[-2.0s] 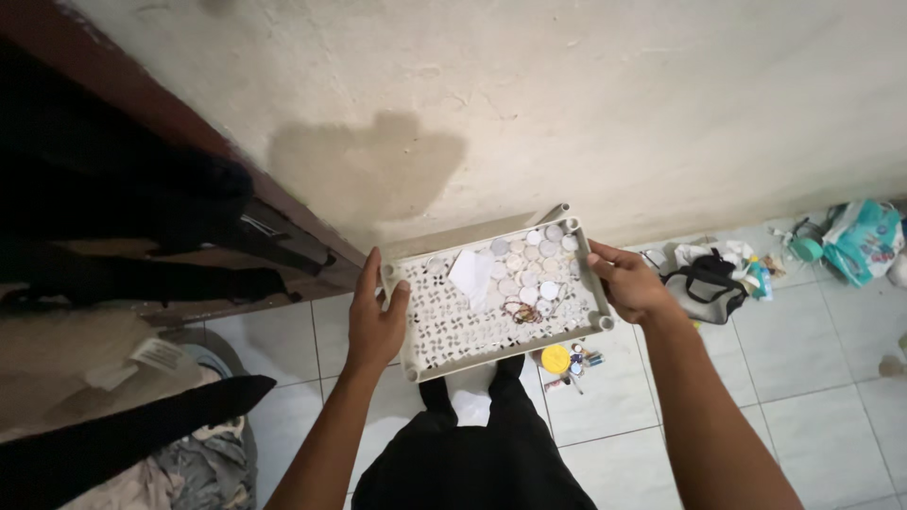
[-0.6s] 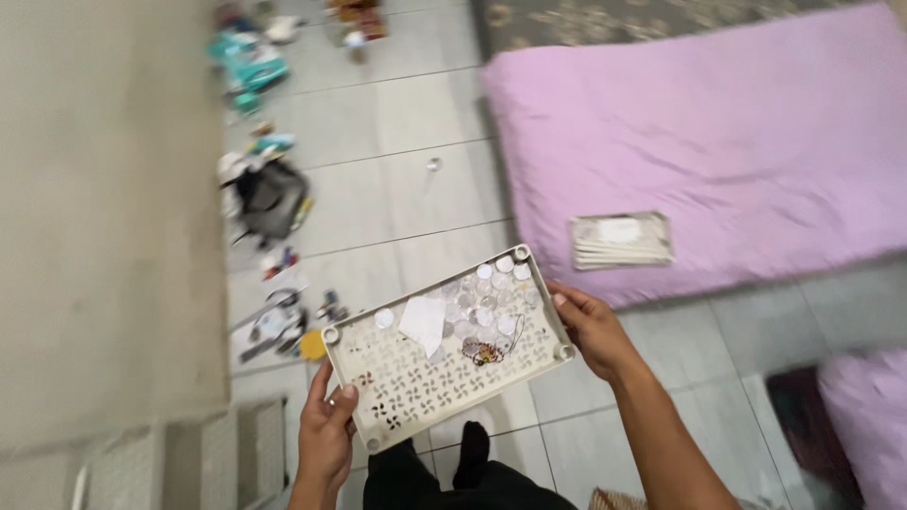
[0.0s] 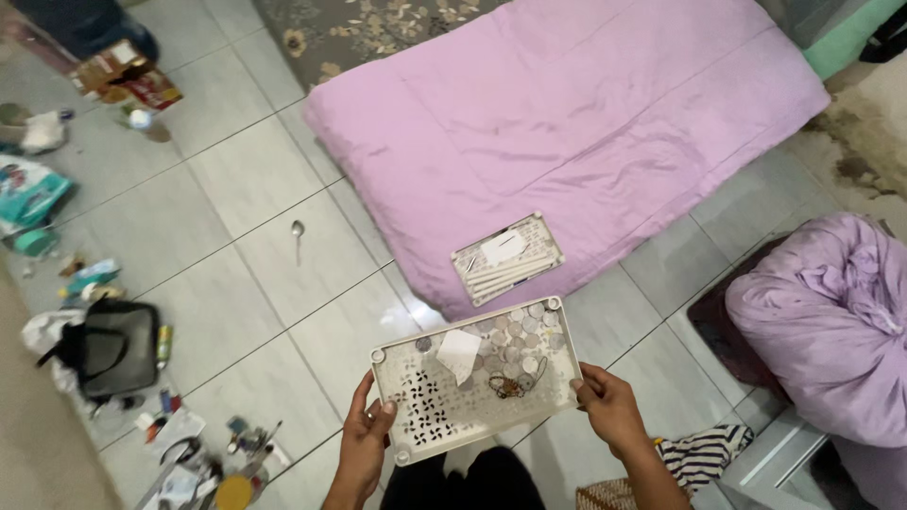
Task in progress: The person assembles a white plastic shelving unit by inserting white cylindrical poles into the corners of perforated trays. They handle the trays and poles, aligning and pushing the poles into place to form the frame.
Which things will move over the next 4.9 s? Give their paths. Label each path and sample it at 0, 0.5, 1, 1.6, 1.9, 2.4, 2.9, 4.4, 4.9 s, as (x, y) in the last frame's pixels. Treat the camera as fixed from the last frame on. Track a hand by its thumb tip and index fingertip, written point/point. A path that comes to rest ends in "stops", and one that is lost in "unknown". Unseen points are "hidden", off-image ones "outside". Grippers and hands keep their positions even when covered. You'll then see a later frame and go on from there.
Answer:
white perforated tray with coins: (476, 380) (485, 309) (489, 260) (482, 250) (486, 246) (486, 246) (486, 246) hidden hidden
left hand: (394, 403)/(374, 373) (420, 305)/(405, 284) (445, 241)/(428, 226) (450, 237)/(419, 230) (442, 235)/(414, 226) (445, 242)/(416, 230) (439, 246)/(435, 253) outside outside
right hand: (574, 383)/(574, 369) (557, 301)/(558, 292) (550, 247)/(549, 243) (535, 228)/(540, 220) (532, 214)/(539, 210) (506, 195)/(506, 190) (481, 188)/(485, 193) outside outside

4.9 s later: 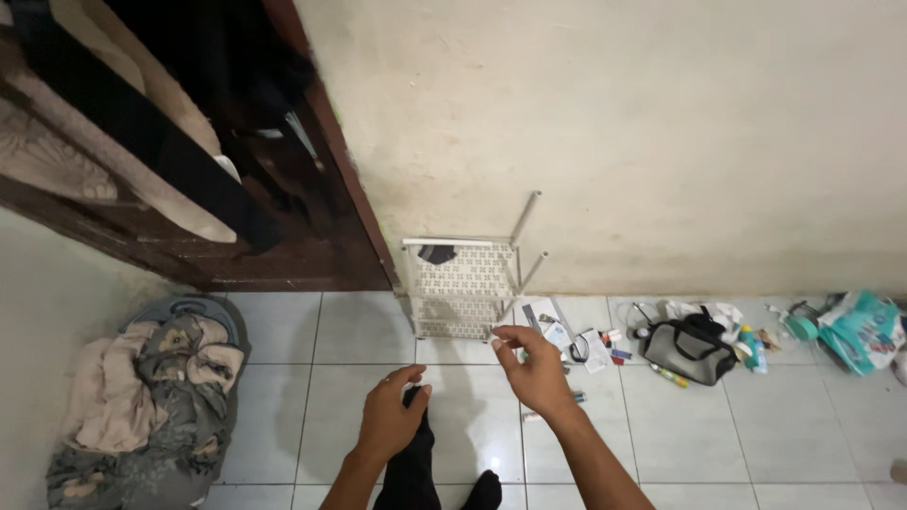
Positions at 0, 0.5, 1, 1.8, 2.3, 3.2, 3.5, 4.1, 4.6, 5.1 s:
left hand: (427, 388)/(421, 367) (397, 318)/(375, 282) (410, 322)/(384, 286) (432, 313)/(417, 285) (437, 301)/(421, 271) (437, 299)/(418, 274) (439, 300)/(423, 277) (438, 299)/(420, 281) (435, 296)/(421, 282) (434, 297)/(417, 275)
right hand: (495, 344)/(497, 332) (397, 277)/(399, 246) (397, 278)/(394, 251) (414, 263)/(403, 251) (414, 263)/(401, 269) (394, 258)/(404, 271) (401, 248)/(405, 267) (394, 259)/(405, 273) (392, 259)/(409, 272) (394, 250)/(402, 268)

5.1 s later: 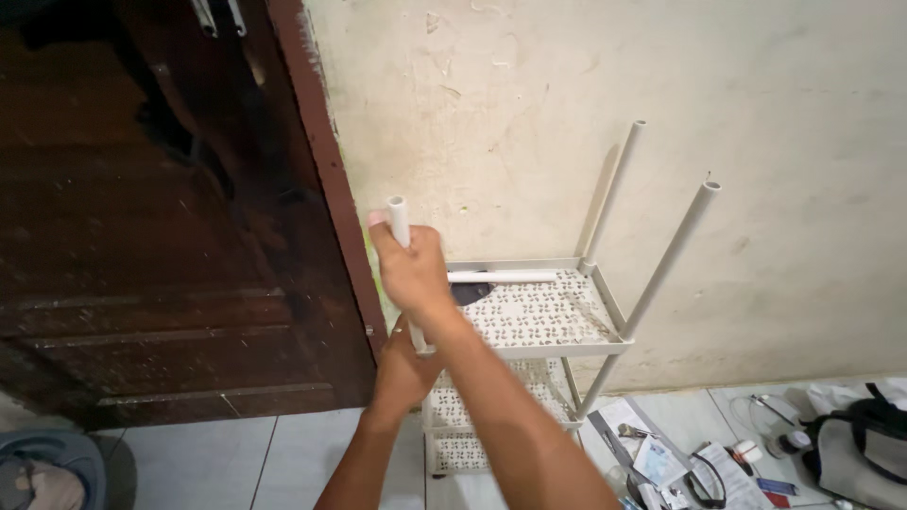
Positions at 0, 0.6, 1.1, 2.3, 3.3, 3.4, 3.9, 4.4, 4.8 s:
left hand: (455, 345)/(422, 305) (457, 342)/(421, 296) (461, 341)/(426, 310) (458, 341)/(418, 292) (452, 341)/(437, 320) (456, 347)/(416, 300) (466, 345)/(427, 309) (462, 345)/(429, 317) (464, 346)/(432, 321)
right hand: (372, 217)/(390, 263) (360, 233)/(391, 266) (368, 242)/(401, 272) (383, 231)/(395, 271) (378, 231)/(393, 277) (369, 237)/(397, 272) (369, 250)/(379, 280) (381, 247)/(376, 275) (373, 276)/(349, 273)

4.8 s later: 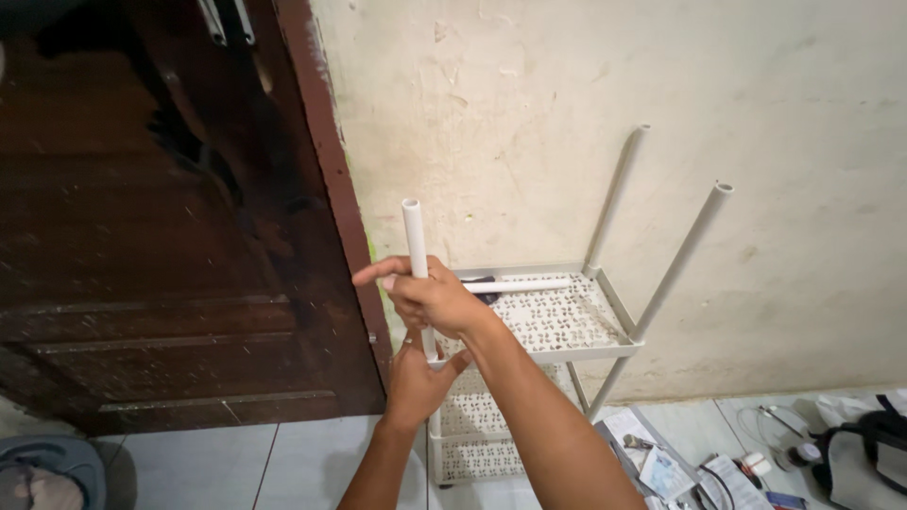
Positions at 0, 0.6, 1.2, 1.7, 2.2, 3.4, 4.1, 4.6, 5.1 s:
left hand: (472, 355)/(439, 330) (470, 356)/(446, 338) (470, 354)/(451, 346) (478, 349)/(445, 316) (469, 356)/(423, 304) (479, 347)/(440, 316) (479, 347)/(443, 318) (472, 351)/(451, 331) (481, 346)/(440, 301)
right hand: (382, 284)/(358, 281) (389, 300)/(370, 286) (404, 285)/(394, 285) (387, 254)/(359, 263) (382, 241)/(380, 251) (396, 243)/(390, 292) (398, 262)/(400, 305) (396, 246)/(408, 295) (387, 242)/(408, 284)

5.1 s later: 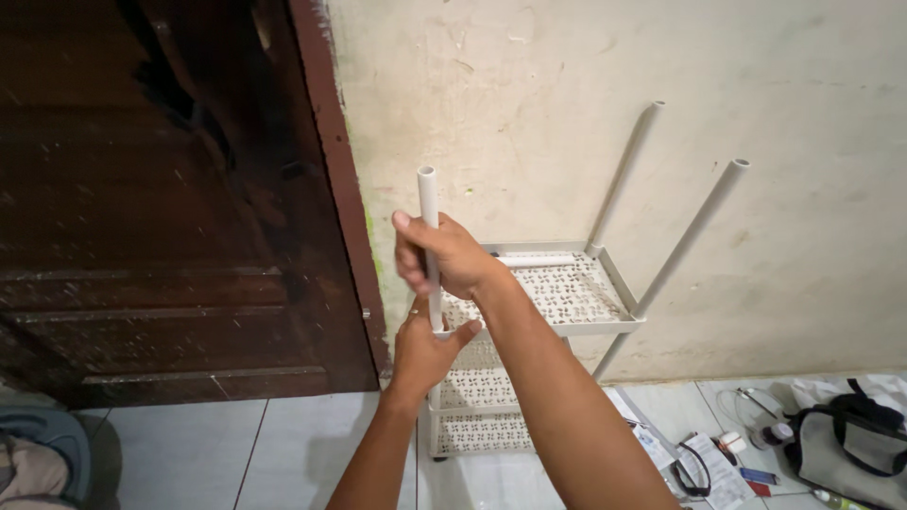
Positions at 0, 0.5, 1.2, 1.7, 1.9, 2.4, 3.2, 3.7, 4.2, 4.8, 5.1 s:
left hand: (482, 323)/(443, 278) (483, 324)/(435, 274) (463, 320)/(453, 304) (468, 327)/(444, 294) (471, 327)/(439, 285) (485, 327)/(431, 264) (428, 211)/(464, 207) (412, 200)/(444, 233) (413, 209)/(447, 235) (470, 349)/(448, 290) (478, 343)/(457, 295)
right hand: (396, 213)/(415, 257) (407, 215)/(429, 250) (417, 234)/(421, 273) (412, 244)/(420, 273) (412, 246)/(420, 275) (402, 180)/(417, 233) (444, 316)/(456, 287) (441, 321)/(452, 284) (440, 327)/(452, 289) (459, 288)/(463, 273) (423, 229)/(426, 267)

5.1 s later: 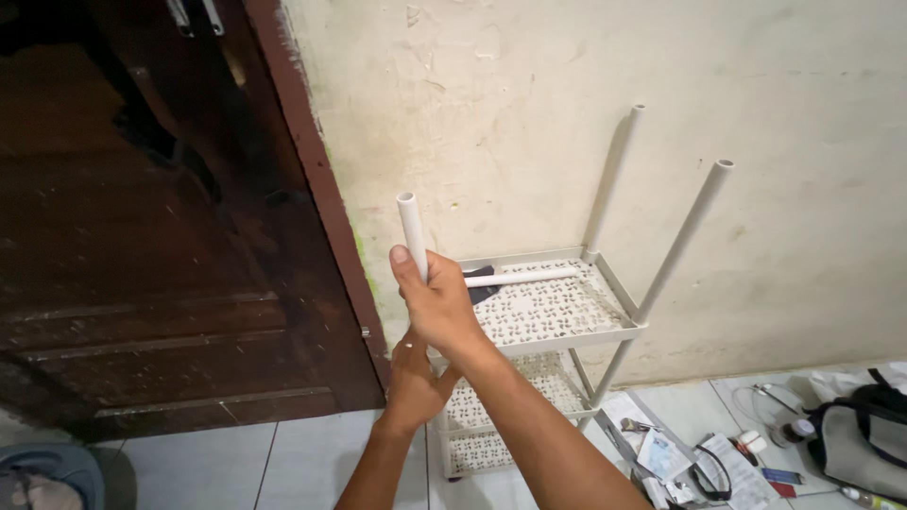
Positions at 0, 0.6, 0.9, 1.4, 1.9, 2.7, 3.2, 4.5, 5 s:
white plastic pole: (424, 276) (425, 278) (422, 278) (433, 285) (431, 280) (431, 280) (373, 182) (436, 293) (500, 319)
left hand: (468, 359)/(442, 312) (463, 362)/(432, 311) (470, 361)/(423, 304) (418, 306)/(446, 285) (406, 244)/(429, 292) (417, 246)/(436, 288) (355, 152)/(397, 189) (436, 285)/(435, 278) (487, 361)/(429, 309)
right hand: (397, 249)/(405, 288) (398, 250)/(414, 292) (415, 279)/(406, 261) (450, 336)/(451, 307) (446, 337)/(448, 311) (445, 339)/(447, 306) (447, 341)/(450, 309) (489, 332)/(482, 307) (562, 323)/(552, 313)

